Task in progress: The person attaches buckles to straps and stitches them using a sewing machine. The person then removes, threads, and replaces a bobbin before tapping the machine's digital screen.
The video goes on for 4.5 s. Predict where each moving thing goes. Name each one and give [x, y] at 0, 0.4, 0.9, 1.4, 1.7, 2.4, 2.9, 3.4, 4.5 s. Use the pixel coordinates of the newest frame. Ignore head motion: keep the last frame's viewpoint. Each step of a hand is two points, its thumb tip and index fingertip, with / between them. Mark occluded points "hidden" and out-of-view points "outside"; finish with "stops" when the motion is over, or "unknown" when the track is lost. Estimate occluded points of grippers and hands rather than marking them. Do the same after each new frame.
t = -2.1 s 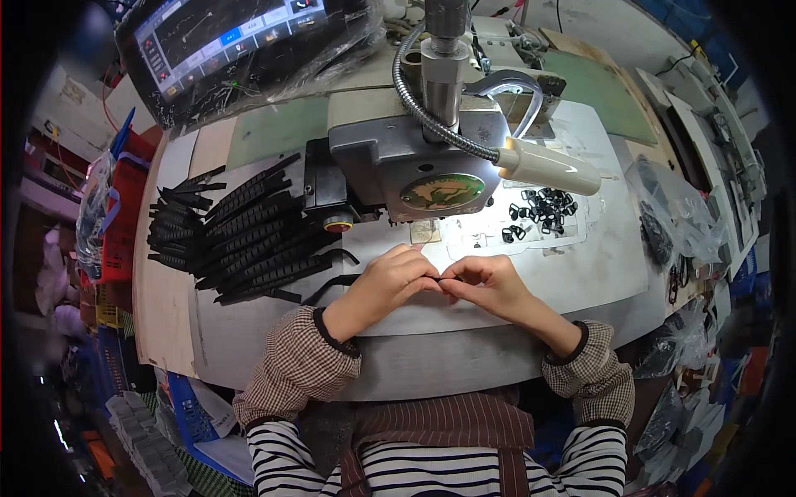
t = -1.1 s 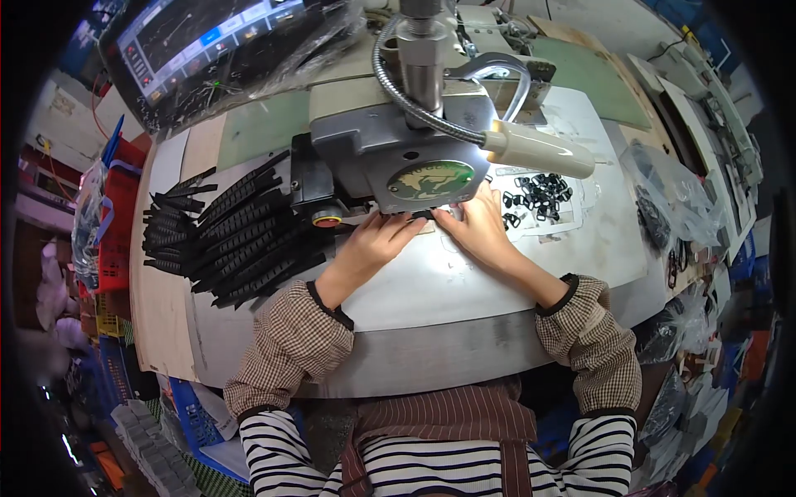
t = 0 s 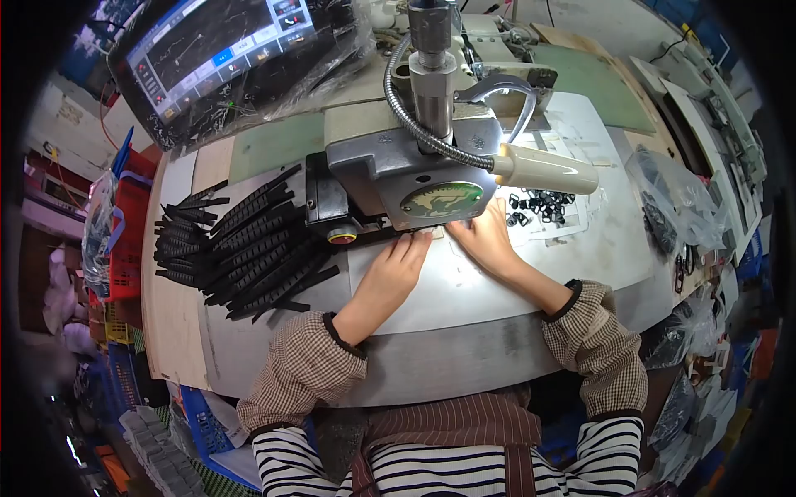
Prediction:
black fabric strap: [376, 236] [374, 239] [375, 310] [388, 309] [414, 292] [363, 304] [363, 304] [370, 299] [335, 310]
small black buckle: hidden hidden [426, 353] hidden hidden hidden [323, 310] [323, 310] hidden
small black buckle: hidden hidden hidden hidden [521, 210] [475, 275] [465, 286] [476, 260] [444, 284]
left hand: [410, 266]/[427, 232] [425, 274]/[433, 240] [413, 337]/[437, 337] [327, 322]/[321, 320] [362, 294]/[357, 283] [466, 263]/[474, 269] [453, 283]/[451, 279] [458, 270]/[457, 262] [437, 291]/[436, 277]
right hand: [446, 219]/[454, 212] [451, 229]/[451, 217] [379, 288]/[387, 277] [431, 286]/[437, 281] [517, 219]/[519, 211] [492, 289]/[486, 282] [473, 292]/[474, 294] [479, 269]/[486, 270] [452, 291]/[445, 280]

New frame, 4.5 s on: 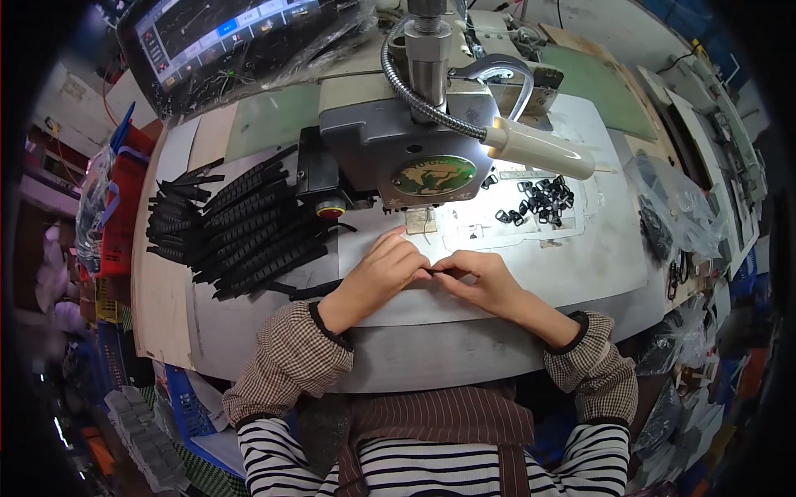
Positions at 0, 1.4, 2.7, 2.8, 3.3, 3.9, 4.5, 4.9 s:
black fabric strap: [321, 290] [340, 248] [358, 235] [361, 234] [428, 291] stops
black fabric strap: hidden hidden [323, 240] [310, 229] [413, 261] [373, 259] stops
small black buckle: [434, 271] [439, 212] hidden hidden [459, 300] stops
small black buckle: hidden hidden hidden hidden hidden [491, 227] [484, 224] [461, 264]
left hand: [427, 278]/[426, 263] [404, 238]/[423, 218] [314, 253]/[301, 246] [311, 251]/[304, 244] [400, 265]/[414, 255] [475, 245]/[481, 233] [478, 225]/[475, 223] [451, 259]/[446, 260]
right hand: [442, 278]/[435, 266] [439, 212]/[448, 205] [449, 223]/[451, 217] [450, 235]/[451, 227] [530, 217]/[529, 213] [502, 229]/[501, 222] [505, 219]/[503, 204] [471, 266]/[474, 268]

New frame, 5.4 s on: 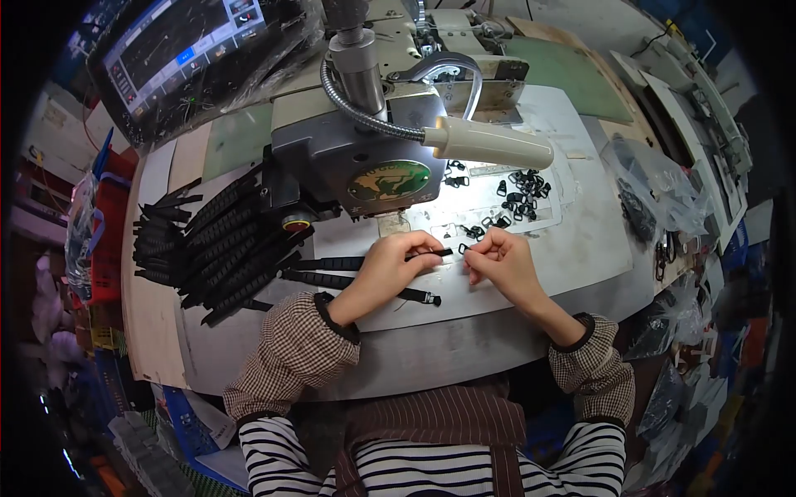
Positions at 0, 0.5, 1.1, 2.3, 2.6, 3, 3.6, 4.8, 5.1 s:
black fabric strap: [348, 263] [341, 264] [332, 266] [313, 258] [312, 257] [311, 251] [311, 241] [334, 261] [374, 300]
small black buckle: [464, 248] [430, 248] [416, 253] [405, 218] [410, 214] hidden hidden [386, 283] hidden
left hand: [439, 265]/[435, 254] [424, 253]/[421, 244] [411, 264]/[411, 252] [367, 239]/[396, 221] [368, 239]/[397, 219] [369, 237]/[391, 221] [356, 239]/[388, 214] [373, 277]/[407, 274] [374, 310]/[394, 323]
right hand: [467, 253]/[473, 257] [432, 262]/[441, 262] [427, 269]/[421, 254] [412, 211]/[421, 217] [414, 214]/[420, 208] [411, 212]/[418, 209] [411, 208]/[419, 205] [403, 288]/[406, 279] [294, 254]/[302, 241]

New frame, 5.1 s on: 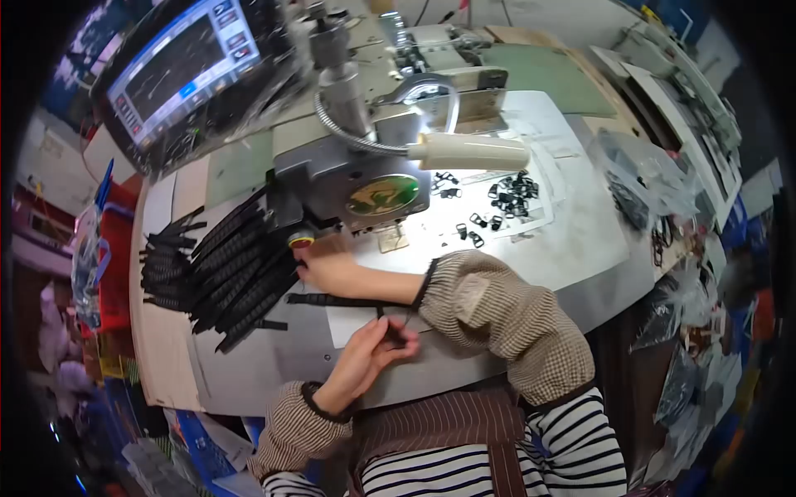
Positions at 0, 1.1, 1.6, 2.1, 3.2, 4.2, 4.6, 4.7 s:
black fabric strap: [379, 311] [395, 281] [370, 280] [370, 280] [330, 283] [318, 283] [319, 293] [315, 296]
small black buckle: hidden [476, 217] [469, 267] [469, 310] [424, 263] [407, 284] [407, 287] [415, 276]
left hand: [380, 319]/[399, 331] [345, 282]/[332, 267] [464, 279]/[456, 269] [461, 321]/[460, 312] [414, 271]/[412, 267] [403, 292]/[396, 279] [402, 291]/[395, 282] [394, 283]/[390, 273]
right hand: [300, 272]/[307, 260] [488, 232]/[482, 224] [474, 258]/[472, 267] [472, 319]/[479, 320] [428, 280]/[431, 272] [417, 288]/[410, 283] [416, 286]/[415, 288] [416, 271]/[416, 276]

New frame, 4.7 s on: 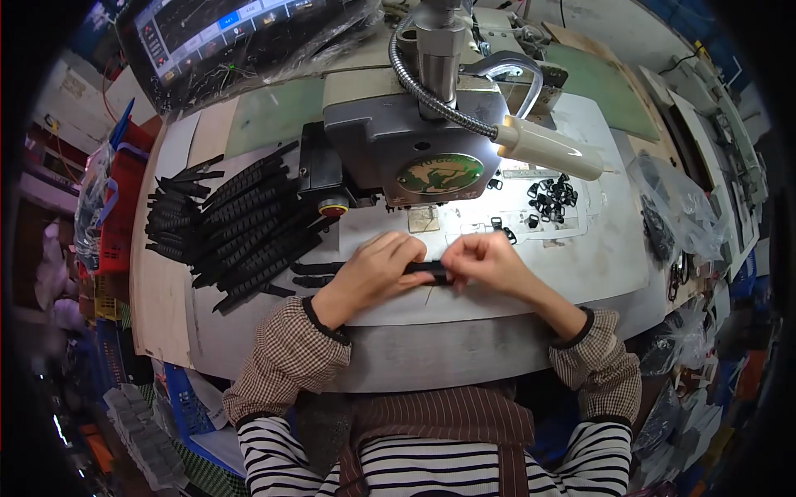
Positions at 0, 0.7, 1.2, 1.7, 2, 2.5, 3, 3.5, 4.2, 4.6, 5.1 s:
black fabric strap: [321, 282] [321, 282] [321, 282] [321, 282] [321, 282] [321, 282] [321, 282] [321, 282] [321, 282] [321, 282] [328, 301]
black fabric strap: [333, 268] [332, 260] [331, 254] [334, 249] [331, 250] [334, 250] [339, 242] [351, 231] [342, 235] [333, 257] [333, 290]
small black buckle: [444, 265] [435, 213] [443, 210] [434, 212] [435, 211] [439, 211] hidden hidden [449, 208] [435, 235] hidden
left hand: [420, 267]/[419, 257] [395, 230]/[425, 214] [395, 232]/[420, 215] [395, 231]/[420, 213] [393, 229]/[422, 213] [396, 233]/[422, 215] [400, 231]/[420, 215] [399, 243]/[425, 214] [397, 244]/[419, 219] [415, 244]/[414, 230] [430, 312]/[431, 297]
right hand: [446, 260]/[445, 264] [440, 207]/[452, 224] [447, 207]/[457, 220] [441, 207]/[448, 204] [440, 209]/[454, 214] [443, 210]/[457, 205] [444, 211]/[449, 206] [443, 205]/[451, 201] [447, 211]/[448, 203] [446, 233]/[447, 231] [453, 297]/[449, 277]

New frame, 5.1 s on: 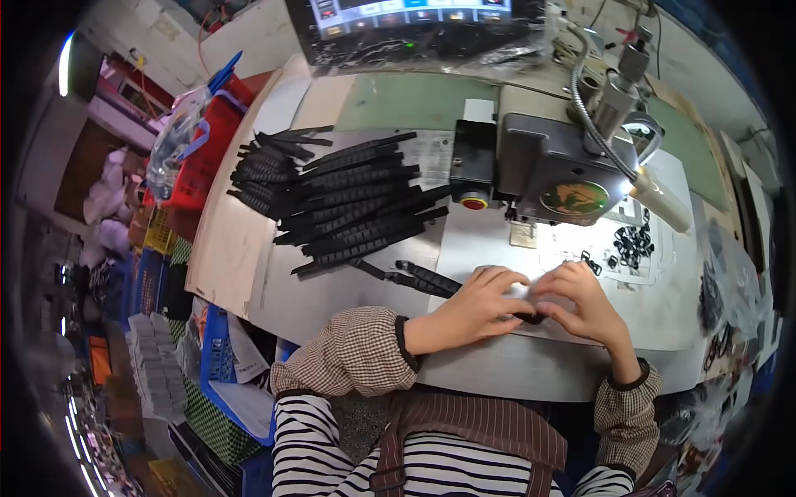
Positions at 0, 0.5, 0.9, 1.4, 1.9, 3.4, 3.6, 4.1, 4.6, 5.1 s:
black fabric strap: [425, 287] [447, 322] hidden hidden hidden hidden hidden hidden hidden hidden
black fabric strap: [435, 278] [447, 317] hidden hidden hidden hidden hidden hidden hidden hidden
black fabric strap: hidden hidden [402, 234] [506, 280] [431, 277] [441, 274] [432, 271] [439, 267] [428, 263] [435, 259]
small black buckle: [400, 265] [406, 295] hidden hidden hidden hidden hidden hidden hidden hidden
small black buckle: hidden hidden hidden hidden [552, 272] [537, 268] [533, 284] [531, 291] [525, 279] [528, 274]
left hand: [517, 319]/[522, 306] [394, 243]/[390, 238] [396, 242]/[384, 238] [489, 285]/[481, 273] [553, 288]/[555, 290] [531, 279]/[530, 265] [524, 288]/[523, 275] [518, 295]/[514, 285] [513, 286]/[505, 275] [520, 283]/[512, 269]
right hand: [539, 311]/[540, 292] [483, 340]/[483, 328] [603, 413]/[608, 399] [610, 266]/[614, 268] [554, 276]/[542, 279] [536, 285]/[539, 273] [537, 287]/[534, 277] [536, 230]/[542, 227] [536, 265]/[542, 263] [531, 281]/[531, 278]

